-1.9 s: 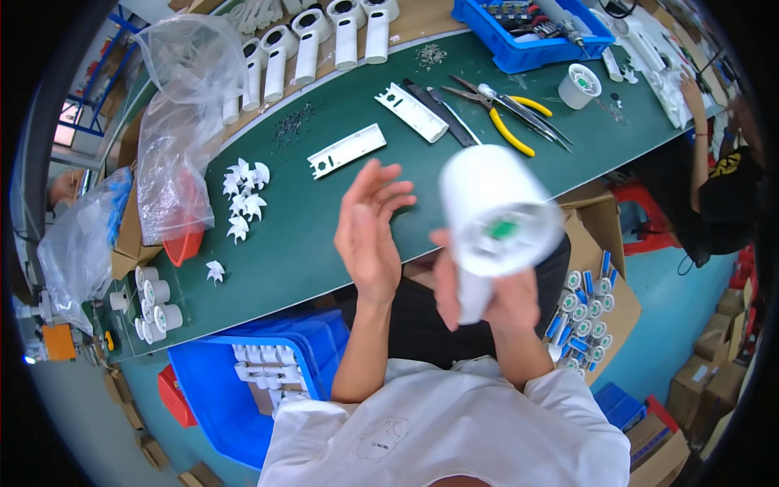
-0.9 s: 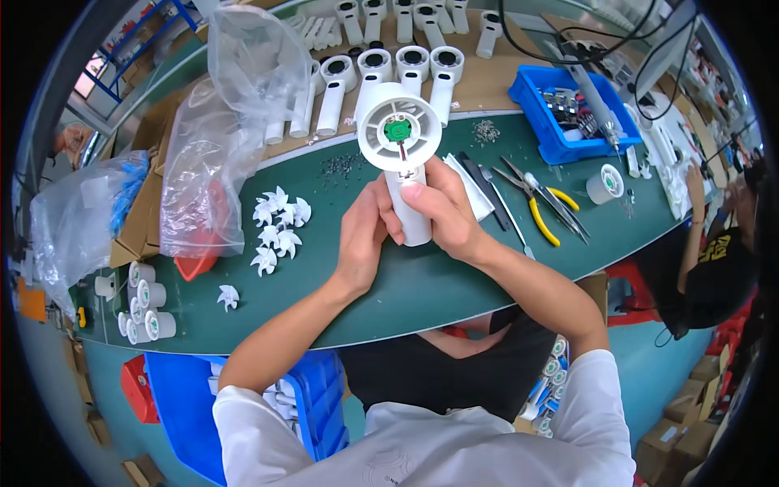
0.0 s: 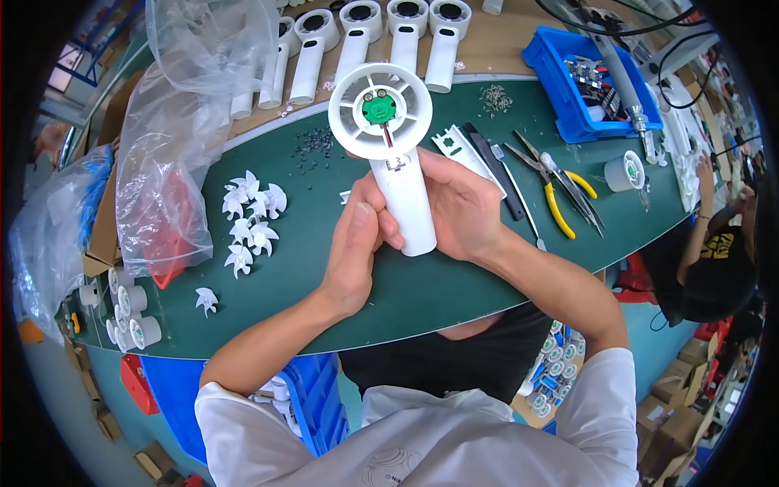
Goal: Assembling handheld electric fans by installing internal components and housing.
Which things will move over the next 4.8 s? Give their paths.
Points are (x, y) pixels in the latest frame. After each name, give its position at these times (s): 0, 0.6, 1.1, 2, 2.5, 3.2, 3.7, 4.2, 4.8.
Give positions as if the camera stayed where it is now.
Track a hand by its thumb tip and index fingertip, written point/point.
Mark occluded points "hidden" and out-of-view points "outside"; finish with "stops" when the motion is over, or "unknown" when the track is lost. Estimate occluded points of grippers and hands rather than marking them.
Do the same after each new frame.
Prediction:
white handheld fan body: (392, 156) (397, 151) hidden hidden hidden hidden hidden (407, 223) (452, 236)
left hand: (356, 204)/(399, 183) (357, 190)/(405, 173) (389, 213)/(412, 195) (390, 214)/(410, 203) (394, 220)/(414, 207) (400, 216)/(418, 207) (398, 219)/(418, 210) (396, 214)/(419, 212) (418, 234)/(440, 225)
right hand: (427, 150)/(357, 163) (425, 160)/(374, 173) outside/(200, 449) outside outside outside outside/(193, 460) (451, 266)/(404, 242) (482, 236)/(434, 233)

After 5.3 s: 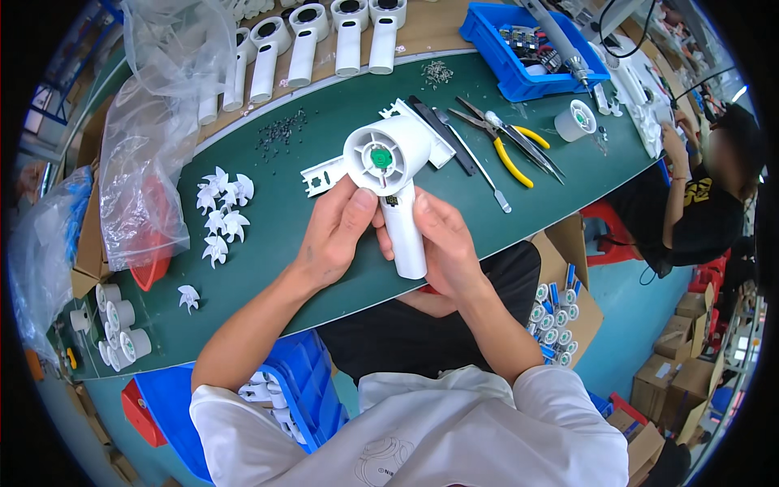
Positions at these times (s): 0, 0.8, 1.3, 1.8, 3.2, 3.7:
white handheld fan body: (393, 189) (393, 184) (384, 183) (380, 186) (341, 217) (340, 208)
left hand: (371, 193)/(394, 182) (400, 216)/(392, 186) (399, 229)/(386, 156) (395, 230)/(355, 149) (296, 160)/(336, 165) (289, 146)/(334, 150)
right hand: (423, 192)/(381, 195) (421, 202)/(381, 197) (402, 233)/(397, 186) (398, 237)/(392, 194) (366, 258)/(365, 201) (361, 244)/(363, 184)

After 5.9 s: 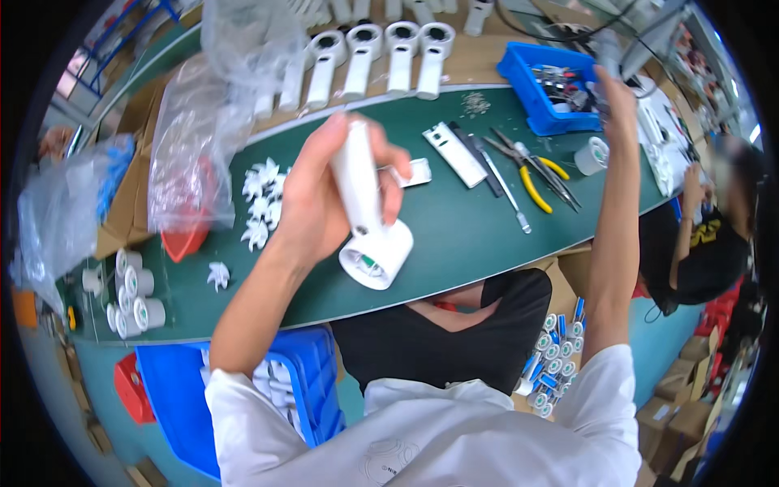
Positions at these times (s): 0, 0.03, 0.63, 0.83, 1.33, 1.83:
white handheld fan body: (366, 217) (366, 217) (342, 214) (342, 226) (325, 204) (334, 204)
gray electric screwdriver: (607, 61) (618, 63) (579, 45) (561, 55) (537, 60) (529, 62)
left hand: (328, 112)/(381, 154) (337, 103)/(383, 140) (348, 116)/(376, 154) (355, 138)/(371, 170) (294, 108)/(324, 127) (297, 107)/(335, 126)
right hand: (595, 70)/(597, 78) (610, 69)/(602, 77) (660, 69)/outside (640, 32)/outside (599, 18)/outside outside

